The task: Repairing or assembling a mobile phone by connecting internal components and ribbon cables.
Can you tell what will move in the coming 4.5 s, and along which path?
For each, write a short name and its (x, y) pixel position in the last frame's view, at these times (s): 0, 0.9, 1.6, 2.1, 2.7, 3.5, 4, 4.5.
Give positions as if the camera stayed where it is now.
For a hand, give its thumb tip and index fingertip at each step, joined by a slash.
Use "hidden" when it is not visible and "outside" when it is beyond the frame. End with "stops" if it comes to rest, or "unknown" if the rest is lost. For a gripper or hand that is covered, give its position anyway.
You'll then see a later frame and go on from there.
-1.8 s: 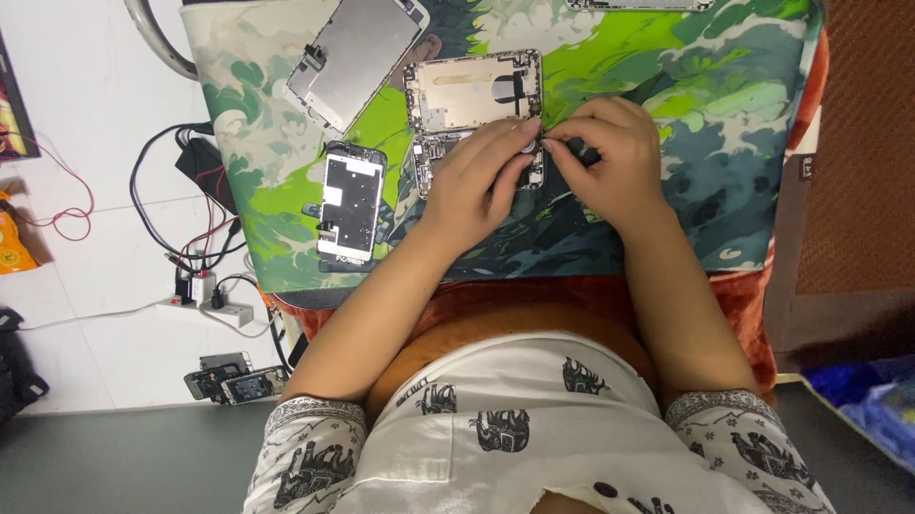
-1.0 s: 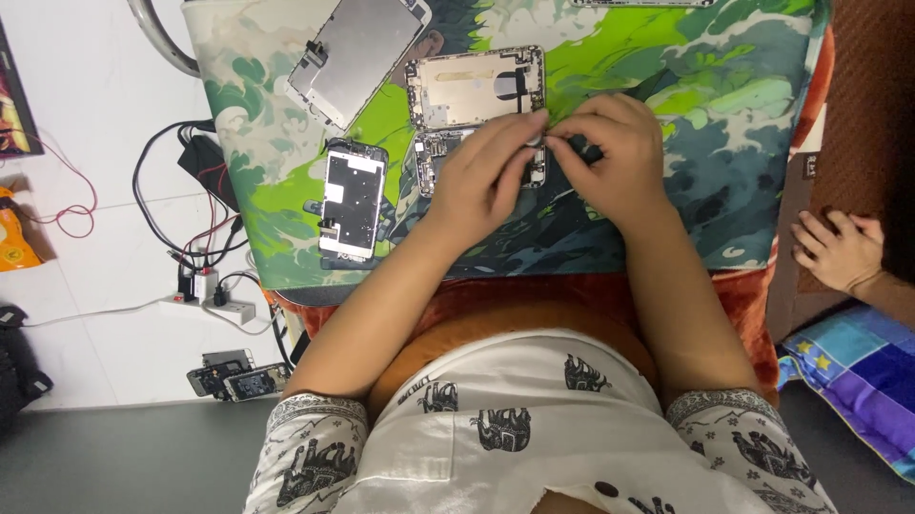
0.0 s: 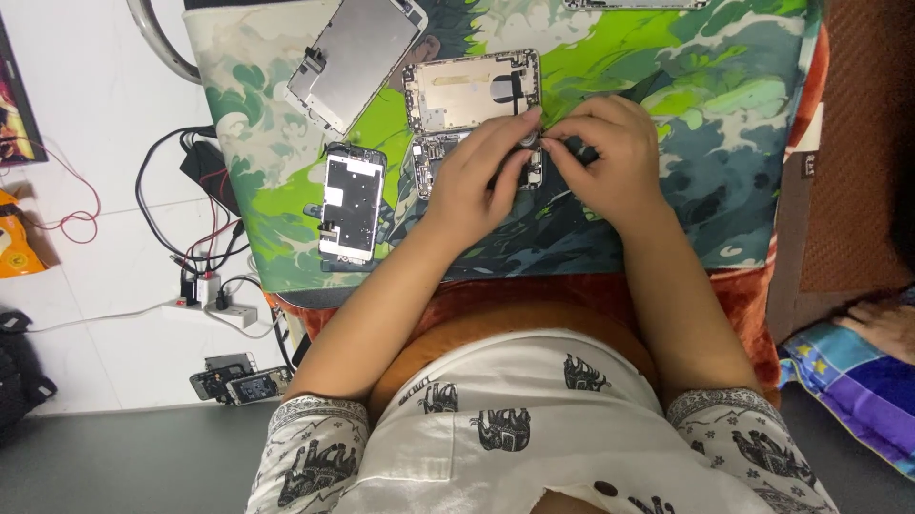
gray precision screwdriver: (528, 140) (505, 142) (511, 128) (514, 133) (517, 141) (509, 141) (504, 141) (482, 142)
left hand: (526, 152)/(537, 116) (532, 169)/(562, 131) (511, 149)/(499, 98) (526, 146)/(510, 100) (524, 161)/(509, 120) (532, 158)/(517, 131) (521, 155)/(498, 113) (492, 155)/(451, 102)
right hand: (542, 133)/(547, 136) (555, 127)/(558, 136) (546, 144)/(545, 151) (542, 146)/(542, 152) (563, 140)/(566, 150) (534, 155)/(562, 103) (539, 151)/(542, 156) (549, 139)/(547, 142)

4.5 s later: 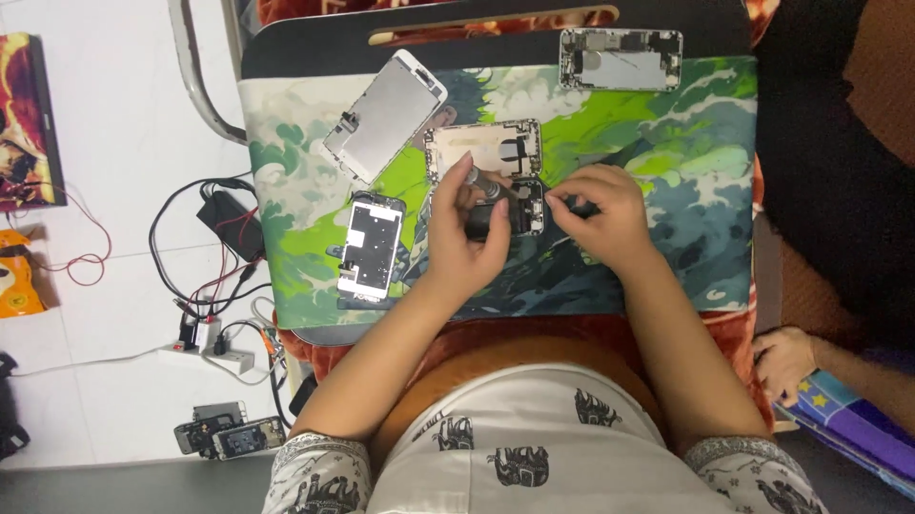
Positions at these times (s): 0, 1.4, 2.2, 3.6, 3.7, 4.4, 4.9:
gray precision screwdriver: (495, 190) (518, 188) (527, 220) (530, 192) (529, 194) (532, 198) (535, 202)
left hand: (503, 201)/(471, 155) (523, 204)/(511, 165) (531, 236)/(570, 219) (531, 208)/(530, 172) (531, 208)/(528, 172) (535, 212)/(537, 177) (537, 215)/(543, 186)

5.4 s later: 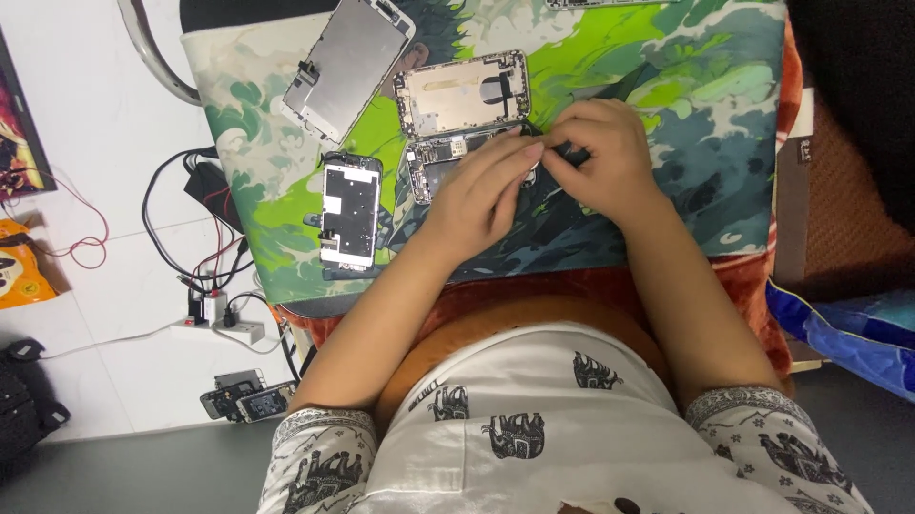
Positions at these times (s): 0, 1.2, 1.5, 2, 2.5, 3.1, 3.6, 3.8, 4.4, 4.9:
gray precision screwdriver: hidden (493, 131) (507, 137) (509, 138) (509, 136) (507, 136) (497, 132) (502, 131) (510, 138) (516, 175)
left hand: (521, 174)/(542, 145) (504, 154)/(483, 109) (516, 159)/(502, 112) (515, 160)/(504, 114) (517, 158)/(505, 112) (513, 157)/(501, 112) (510, 155)/(490, 111) (515, 153)/(493, 109) (519, 160)/(506, 115) (521, 188)/(563, 170)
right hand: (538, 139)/(543, 149) (528, 149)/(533, 150) (527, 146)/(536, 151) (527, 146)/(536, 149) (528, 146)/(537, 149) (526, 146)/(536, 151) (523, 156)/(530, 157) (523, 152)/(530, 151) (531, 142)/(534, 143) (536, 154)/(541, 147)

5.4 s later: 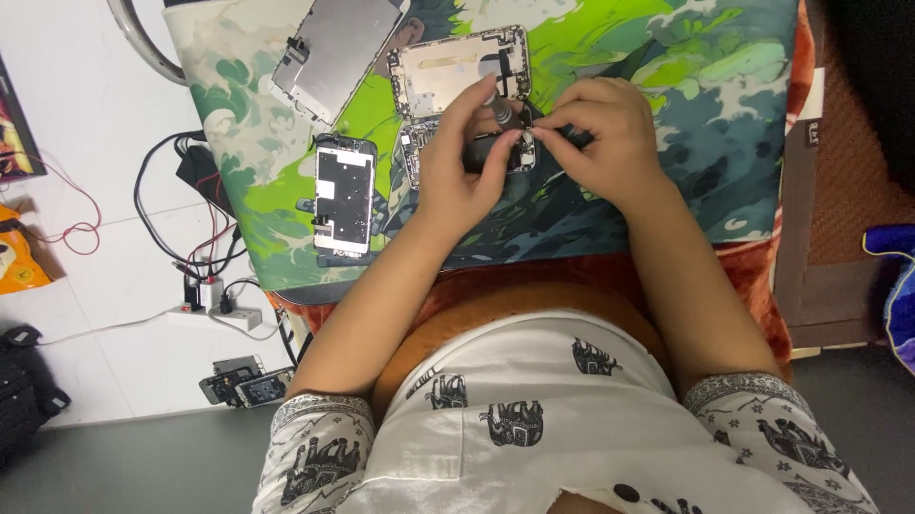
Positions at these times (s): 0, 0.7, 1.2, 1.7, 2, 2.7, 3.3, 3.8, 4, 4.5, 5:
gray precision screwdriver: (502, 113) (514, 119) (512, 118) (515, 118) (514, 117) (499, 111) (490, 127) (505, 129) (501, 127) (493, 123) (483, 119)
left hand: (514, 135)/(498, 83) (523, 144)/(510, 94) (520, 141)/(509, 92) (524, 144)/(511, 93) (521, 142)/(510, 94) (511, 134)/(490, 86) (504, 146)/(484, 99) (514, 151)/(501, 103) (508, 174)/(535, 152) (492, 175)/(533, 150) (494, 140)/(470, 95)

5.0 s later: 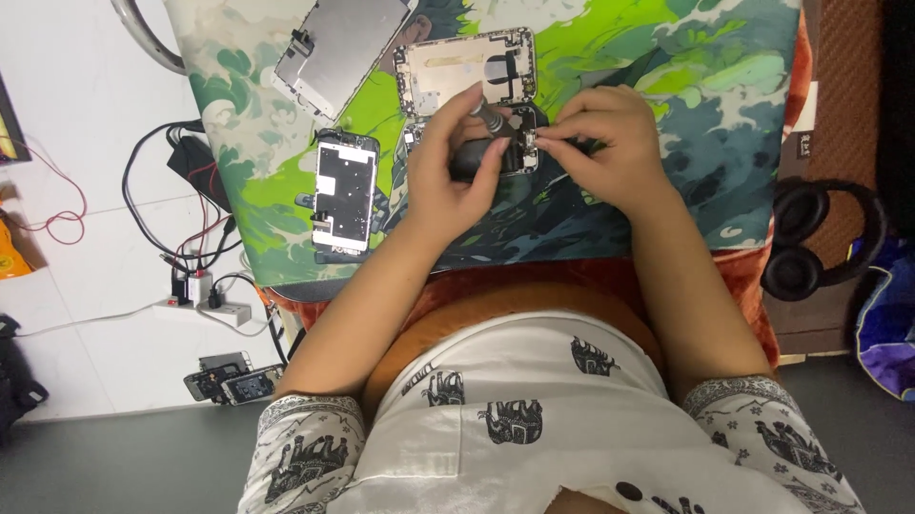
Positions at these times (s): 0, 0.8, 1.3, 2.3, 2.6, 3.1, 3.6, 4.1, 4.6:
gray precision screwdriver: (492, 119) (504, 123) (499, 131) (501, 161) (493, 162) (498, 130) (503, 122) (386, 85) (376, 84)
left hand: (501, 140)/(480, 93) (511, 150)/(499, 102) (508, 150)/(493, 108) (496, 184)/(533, 166) (505, 180)/(545, 156) (511, 153)/(494, 102) (519, 144)/(495, 98) (394, 98)/(317, 71) (390, 95)/(311, 65)
right hand: (533, 136)/(538, 139) (531, 143)/(538, 146) (537, 133)/(537, 138) (533, 131)/(538, 138) (537, 132)/(538, 136) (535, 137)/(540, 138) (530, 146)/(536, 143) (501, 85)/(505, 80) (462, 79)/(475, 70)

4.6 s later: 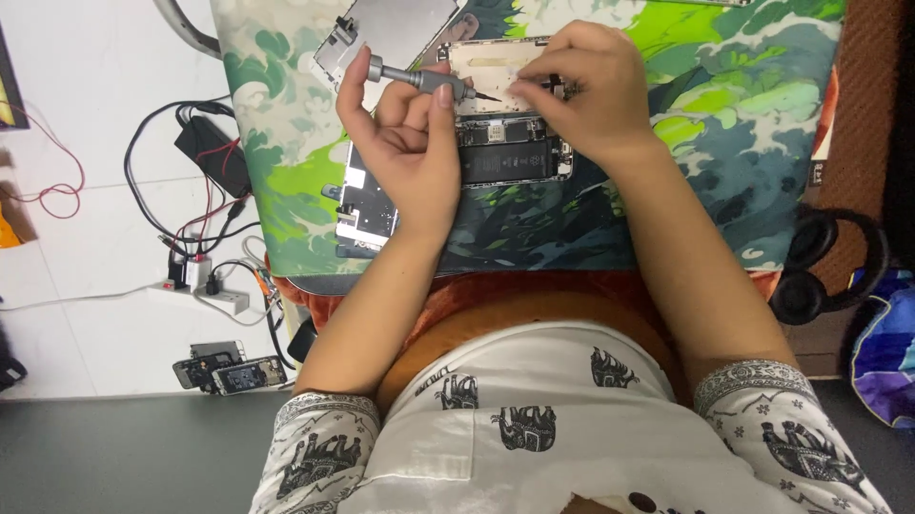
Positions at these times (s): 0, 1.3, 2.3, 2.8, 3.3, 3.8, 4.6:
gray precision screwdriver: (429, 81) (502, 81) (526, 103) (559, 115) (567, 109) (567, 113) (570, 126)
left hand: (441, 94)/(366, 57) (510, 101)/(489, 57) (528, 116)/(528, 80) (567, 133)/(565, 89) (574, 130)/(574, 83) (573, 131)/(576, 87) (572, 146)/(572, 107)
right hand: (505, 83)/(520, 75) (533, 102)/(540, 93) (533, 128)/(543, 100) (556, 185)/(591, 141) (552, 184)/(588, 142) (558, 177)/(587, 144) (564, 156)/(577, 144)

